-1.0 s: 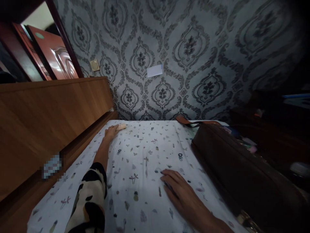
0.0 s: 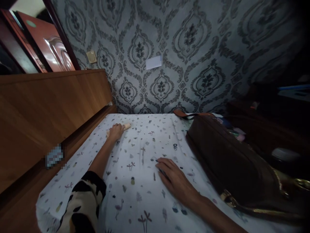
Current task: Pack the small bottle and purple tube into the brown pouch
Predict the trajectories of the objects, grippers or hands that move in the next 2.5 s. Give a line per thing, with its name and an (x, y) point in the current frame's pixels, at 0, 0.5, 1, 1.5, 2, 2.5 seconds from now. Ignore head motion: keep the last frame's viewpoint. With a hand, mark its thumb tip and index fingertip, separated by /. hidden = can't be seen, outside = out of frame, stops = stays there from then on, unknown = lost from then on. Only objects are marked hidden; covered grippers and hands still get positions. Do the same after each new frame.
small beige bottle: (122, 127) (127, 136) (139, 146) (161, 166) (160, 172) (165, 178)
left hand: (124, 126)/(122, 128) (130, 138)/(126, 136) (141, 151)/(140, 145) (165, 172)/(165, 162) (161, 181)/(150, 168) (165, 188)/(154, 171)
right hand: (161, 171)/(155, 167) (161, 171)/(155, 166) (167, 170)/(171, 157) (172, 174)/(168, 156) (169, 179)/(169, 173) (176, 187)/(175, 180)

